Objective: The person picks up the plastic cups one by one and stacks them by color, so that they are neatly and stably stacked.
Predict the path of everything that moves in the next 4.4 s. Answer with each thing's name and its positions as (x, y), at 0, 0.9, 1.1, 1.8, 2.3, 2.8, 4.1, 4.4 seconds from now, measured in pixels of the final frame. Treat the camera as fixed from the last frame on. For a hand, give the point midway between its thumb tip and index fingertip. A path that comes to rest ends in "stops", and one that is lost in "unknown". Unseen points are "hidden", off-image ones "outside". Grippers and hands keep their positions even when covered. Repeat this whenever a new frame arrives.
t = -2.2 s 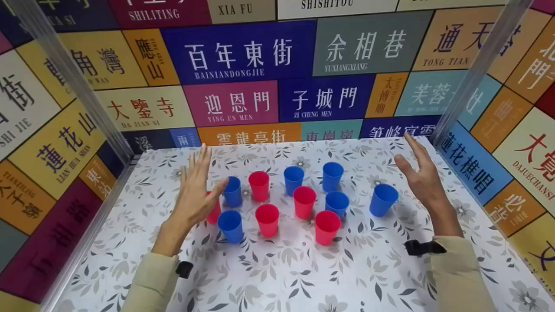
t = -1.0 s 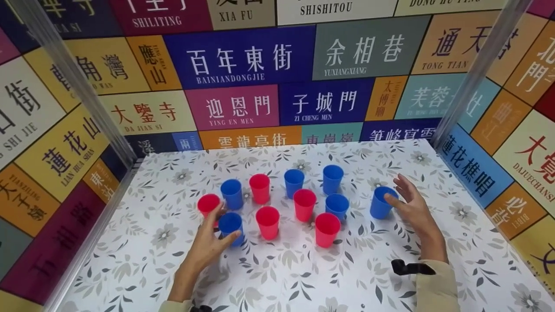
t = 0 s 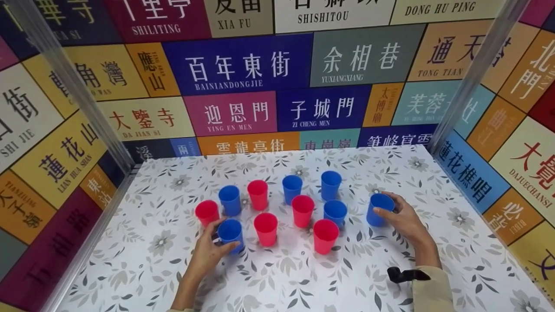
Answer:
blue plastic cup: (231, 235) (236, 217) (241, 213) (266, 205) (309, 191) (346, 180) (374, 185) (377, 191)
left hand: (238, 225) (243, 208) (248, 203) (274, 196) (318, 181) (353, 169) (381, 176) (384, 181)

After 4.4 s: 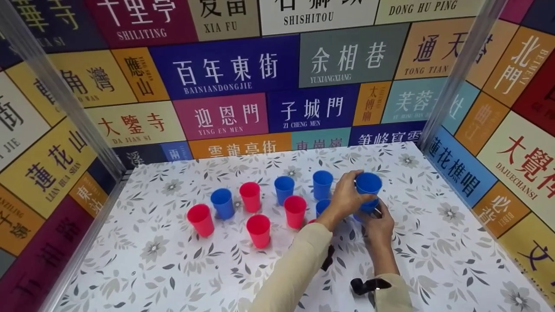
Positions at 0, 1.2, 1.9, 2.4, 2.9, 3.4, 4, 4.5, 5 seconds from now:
blue plastic cup: (323, 207) (323, 207) (323, 207) (323, 207) (323, 207) (325, 212) (327, 211) (331, 206) (335, 199)
left hand: (374, 179) (368, 183) (341, 185) (333, 193) (335, 197) (334, 200) (334, 199) (338, 194) (344, 186)

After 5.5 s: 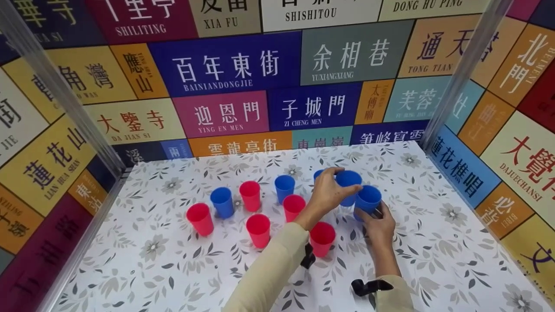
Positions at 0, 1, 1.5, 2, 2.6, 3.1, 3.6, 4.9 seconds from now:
blue plastic cup: (348, 186) (367, 177) (372, 192) (367, 194) stops
left hand: (357, 173) (376, 162) (380, 178) (371, 177) (354, 170) (316, 171) (275, 173) (227, 189)

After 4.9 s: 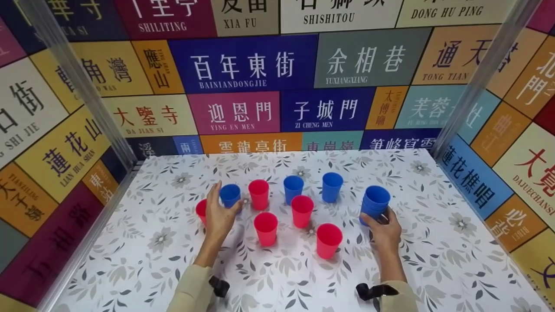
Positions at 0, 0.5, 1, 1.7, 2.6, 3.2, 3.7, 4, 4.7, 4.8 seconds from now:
blue plastic cup: (231, 197) (232, 196) (232, 196) (230, 196) (234, 189) (247, 167) (290, 155) (315, 160) (371, 171) (373, 170)
left hand: (237, 186) (239, 184) (238, 183) (235, 187) (240, 182) (254, 161) (297, 149) (322, 152) (377, 164) (378, 163)

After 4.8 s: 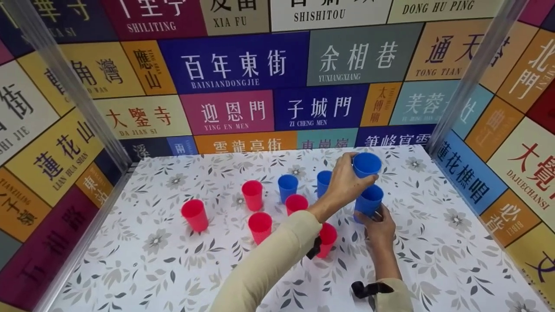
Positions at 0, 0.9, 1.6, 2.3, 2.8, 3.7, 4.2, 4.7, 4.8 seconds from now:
blue plastic cup: (366, 167) (377, 175) (372, 193) stops
left hand: (371, 160) (382, 168) (378, 182) (343, 165) (295, 159) (279, 171) (287, 168) (291, 172) (291, 173)

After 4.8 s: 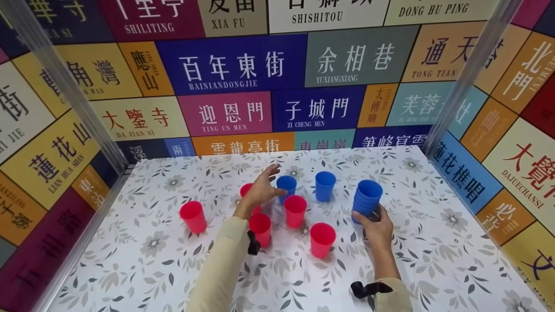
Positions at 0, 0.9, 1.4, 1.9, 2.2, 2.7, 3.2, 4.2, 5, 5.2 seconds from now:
blue plastic cup: (286, 188) (286, 188) (286, 188) (285, 184) (286, 180) (294, 174) (317, 169) (365, 170) (373, 181) (370, 184)
left hand: (290, 174) (290, 181) (292, 182) (292, 176) (293, 170) (302, 163) (324, 157) (372, 159) (379, 171) (376, 175)

